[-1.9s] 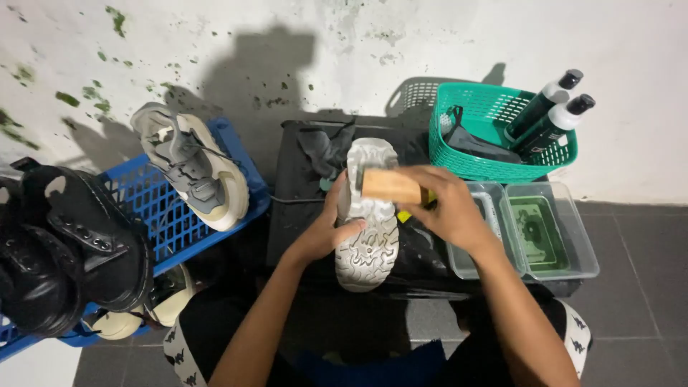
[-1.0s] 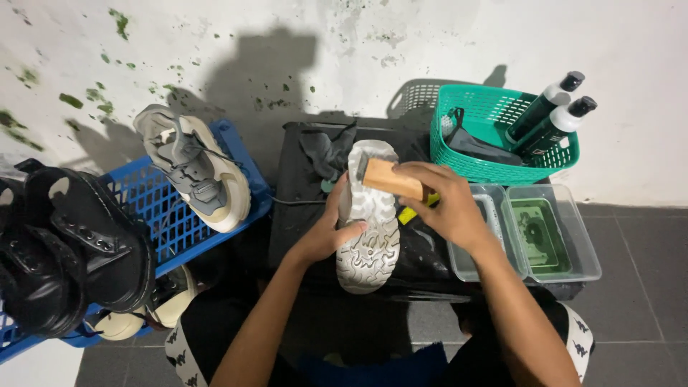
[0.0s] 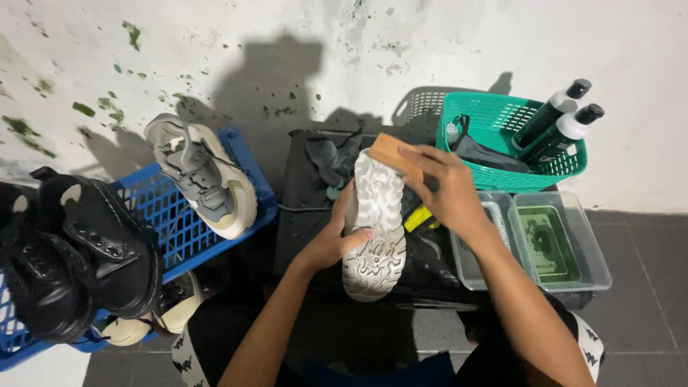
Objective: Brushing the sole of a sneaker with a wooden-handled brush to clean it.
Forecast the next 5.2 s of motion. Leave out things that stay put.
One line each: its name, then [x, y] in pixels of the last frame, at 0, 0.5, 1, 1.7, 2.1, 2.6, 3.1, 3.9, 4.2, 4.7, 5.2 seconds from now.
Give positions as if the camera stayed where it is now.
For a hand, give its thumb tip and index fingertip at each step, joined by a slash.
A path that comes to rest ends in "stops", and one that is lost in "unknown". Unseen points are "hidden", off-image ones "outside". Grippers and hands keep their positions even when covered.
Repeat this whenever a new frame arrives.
wooden-handled brush: [399, 158] [400, 172] [394, 182] [398, 184] [407, 176] [404, 183] [408, 179] [410, 177] [406, 183] [406, 186] [402, 197]
right hand: [403, 177]/[400, 155] [402, 195]/[405, 168] [404, 202]/[394, 174] [401, 208]/[394, 178] [403, 196]/[406, 168] [404, 203]/[402, 171] [410, 199]/[406, 167] [408, 197]/[408, 168] [406, 203]/[396, 172] [409, 206]/[398, 177] [410, 216]/[400, 185]

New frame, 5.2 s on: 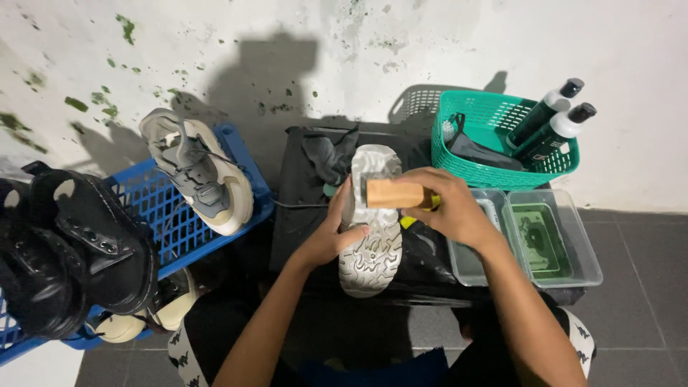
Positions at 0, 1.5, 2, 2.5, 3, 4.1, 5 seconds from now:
wooden-handled brush: [398, 193] [402, 215] [407, 216] [397, 202] [398, 183] [396, 192] [394, 198]
right hand: [405, 213]/[396, 182] [414, 232]/[399, 200] [418, 232]/[402, 199] [407, 222]/[397, 191] [397, 206]/[401, 172] [401, 213]/[398, 183] [399, 220]/[393, 184]

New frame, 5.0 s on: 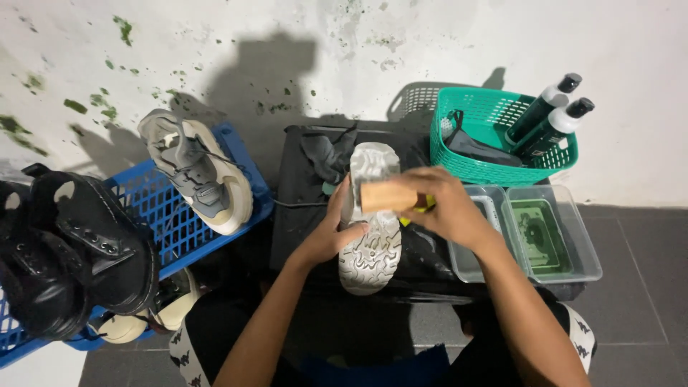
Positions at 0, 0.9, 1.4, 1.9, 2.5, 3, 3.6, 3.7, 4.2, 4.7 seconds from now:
wooden-handled brush: [392, 196] [397, 206] [395, 209] [388, 199] [387, 213] [378, 211] [400, 190] [400, 192] [398, 186] [395, 188]
left hand: [371, 226]/[349, 174] [370, 226]/[350, 173] [371, 227]/[349, 174] [373, 228]/[350, 175] [377, 242]/[349, 173] stops
right hand: [397, 217]/[391, 181] [408, 222]/[395, 191] [407, 225]/[390, 192] [392, 221]/[385, 186] [394, 231]/[382, 195] [385, 228]/[374, 195] [406, 210]/[401, 179] [406, 215]/[402, 182] [404, 206]/[402, 176] [398, 208]/[397, 177]

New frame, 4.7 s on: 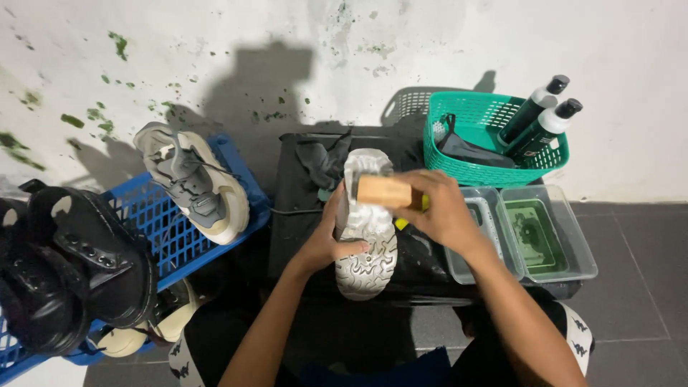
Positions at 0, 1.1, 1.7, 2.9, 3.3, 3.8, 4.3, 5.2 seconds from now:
wooden-handled brush: [388, 192] [385, 208] [381, 213] [392, 192] [398, 199] [401, 204] [389, 195] [383, 189]
right hand: [392, 212]/[389, 181] [396, 223]/[383, 191] [386, 231]/[373, 197] [397, 215]/[392, 180] [407, 211]/[397, 185] [411, 220]/[399, 186] [393, 213]/[386, 178] [383, 207]/[392, 190]

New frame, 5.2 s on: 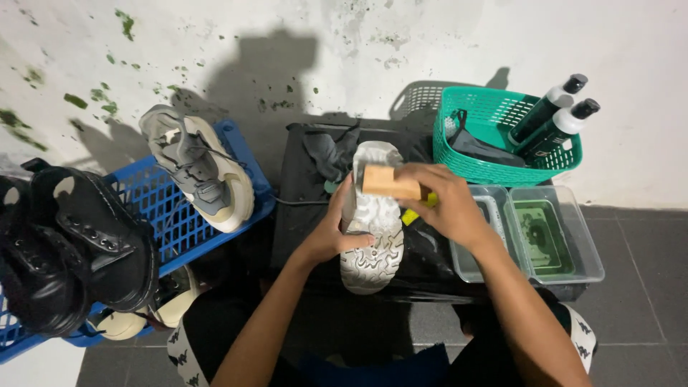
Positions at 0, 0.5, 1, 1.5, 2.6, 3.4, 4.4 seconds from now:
left hand: [375, 242]/[350, 172] [376, 242]/[353, 173] [375, 242]/[353, 173] [379, 240]/[345, 170] [356, 199]/[355, 188] [349, 202]/[354, 192] [358, 209]/[351, 185]
right hand: [393, 201]/[403, 184] [401, 201]/[393, 175] [398, 199]/[393, 173] [402, 197]/[396, 169] [399, 202]/[394, 174] [404, 199]/[395, 170] [400, 209]/[386, 185]

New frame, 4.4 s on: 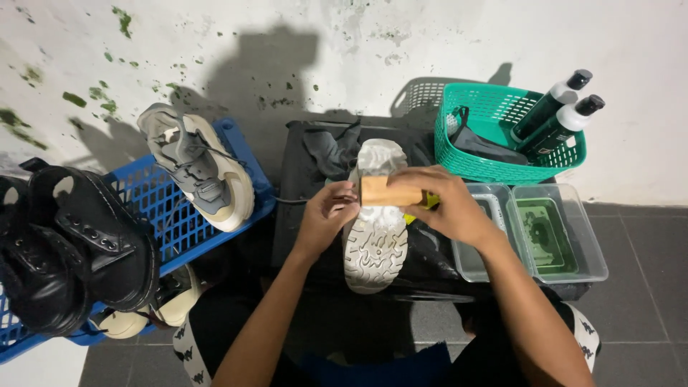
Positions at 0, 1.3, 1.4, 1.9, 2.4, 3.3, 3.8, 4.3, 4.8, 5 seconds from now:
wooden-handled brush: [391, 190] [394, 162] [408, 154] [407, 162] [405, 165] [405, 173] [392, 186] [405, 173] [397, 183] [399, 180]
left hand: [359, 207]/[351, 183] [365, 221]/[352, 183] [366, 220]/[354, 184] [367, 219]/[354, 182] [387, 211]/[353, 170] [383, 214]/[350, 169] stops
right hand: [401, 208]/[387, 183] [399, 185]/[391, 155] [406, 176]/[409, 149] [405, 186]/[409, 156] [411, 188]/[401, 155] [401, 197]/[407, 178] [385, 207]/[394, 188] [404, 186]/[410, 159] [391, 199]/[398, 166] [394, 197]/[396, 160]

